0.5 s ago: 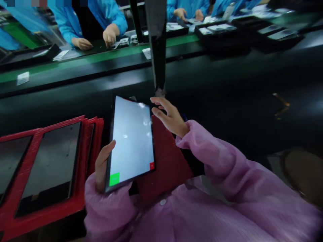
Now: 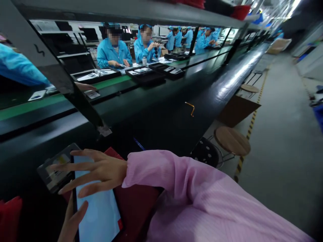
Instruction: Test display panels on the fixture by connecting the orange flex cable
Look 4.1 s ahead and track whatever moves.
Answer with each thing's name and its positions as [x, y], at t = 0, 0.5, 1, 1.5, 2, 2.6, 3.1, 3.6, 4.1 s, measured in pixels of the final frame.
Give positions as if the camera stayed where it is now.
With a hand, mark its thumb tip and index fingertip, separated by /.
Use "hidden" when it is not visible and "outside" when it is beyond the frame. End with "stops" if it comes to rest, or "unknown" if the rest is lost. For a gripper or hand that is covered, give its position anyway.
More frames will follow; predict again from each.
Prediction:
display panel with silver back: [96, 202] [103, 200] [92, 201] [89, 204] [93, 205] [97, 206] [120, 176] [116, 183] [108, 191]
right hand: [78, 197]/[57, 188] [92, 196]/[76, 179] [94, 194]/[73, 180] [94, 193]/[72, 179] unknown

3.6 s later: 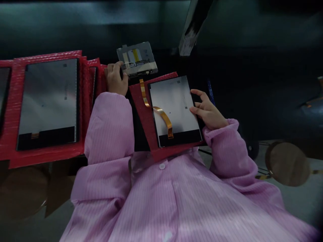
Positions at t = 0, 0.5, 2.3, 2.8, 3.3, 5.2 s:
display panel with silver back: [175, 111] [173, 111] [187, 93] [176, 97] [166, 96] [165, 102]
red bubble-wrap sleeve: [149, 120] [149, 120] [164, 103] [175, 112] stops
right hand: [190, 109]/[191, 92] [183, 139]/[179, 139] [181, 158]/[181, 130] [159, 165]/[160, 140] [162, 162]/[152, 143] [171, 159]/[168, 141]

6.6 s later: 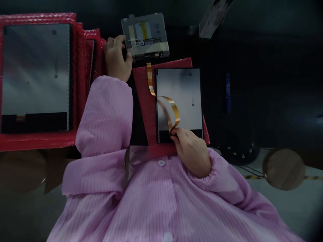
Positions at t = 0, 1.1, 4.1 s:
display panel with silver back: [179, 105] [179, 105] [202, 117]
orange flex cable: [160, 97] [161, 93] [153, 112]
red bubble-wrap sleeve: [150, 111] [150, 111] [184, 131]
left hand: [130, 61]/[127, 40] [135, 83]/[140, 75] [182, 145]/[175, 129]
right hand: [173, 136]/[172, 136] [173, 124]/[168, 125] unknown

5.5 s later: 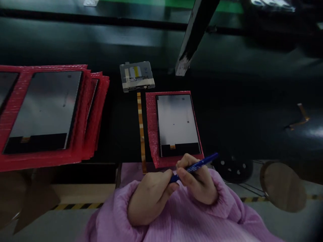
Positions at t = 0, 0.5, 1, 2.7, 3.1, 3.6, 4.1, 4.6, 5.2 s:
blue pen: [196, 166] [200, 145] [197, 144] hidden outside [5, 117] [7, 117] [6, 118] [19, 117]
blue pen cap: [174, 179] [169, 178] [167, 177] hidden hidden hidden hidden hidden hidden
left hand: [175, 181]/[171, 188] [172, 181]/[180, 175] [169, 177]/[174, 178] [16, 157]/[11, 153] [13, 159]/[12, 155] [10, 161]/[11, 155] [9, 161]/[10, 156] [11, 161]/[10, 156] [8, 164]/outside
right hand: [183, 163]/[187, 171] [184, 137]/[187, 141] [182, 139]/[188, 148] unknown

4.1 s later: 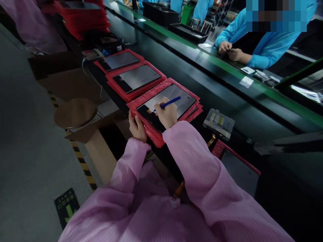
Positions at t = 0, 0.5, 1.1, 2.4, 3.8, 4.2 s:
blue pen: [168, 103] [168, 103] [179, 110] [172, 136] [168, 109] [168, 110]
display panel on red sleeve: [167, 107] [167, 107] [167, 107] [168, 105] [171, 89] [172, 90]
left hand: [136, 115]/[132, 110] [136, 115]/[131, 110] [136, 116]/[130, 110] [153, 120]/[158, 114] [155, 91]/[160, 92] [153, 92]/[160, 91]
right hand: [157, 104]/[161, 109] [157, 105]/[161, 109] [170, 100]/[168, 99] [168, 129]/[162, 132] [156, 106]/[159, 113] [156, 107]/[160, 113]

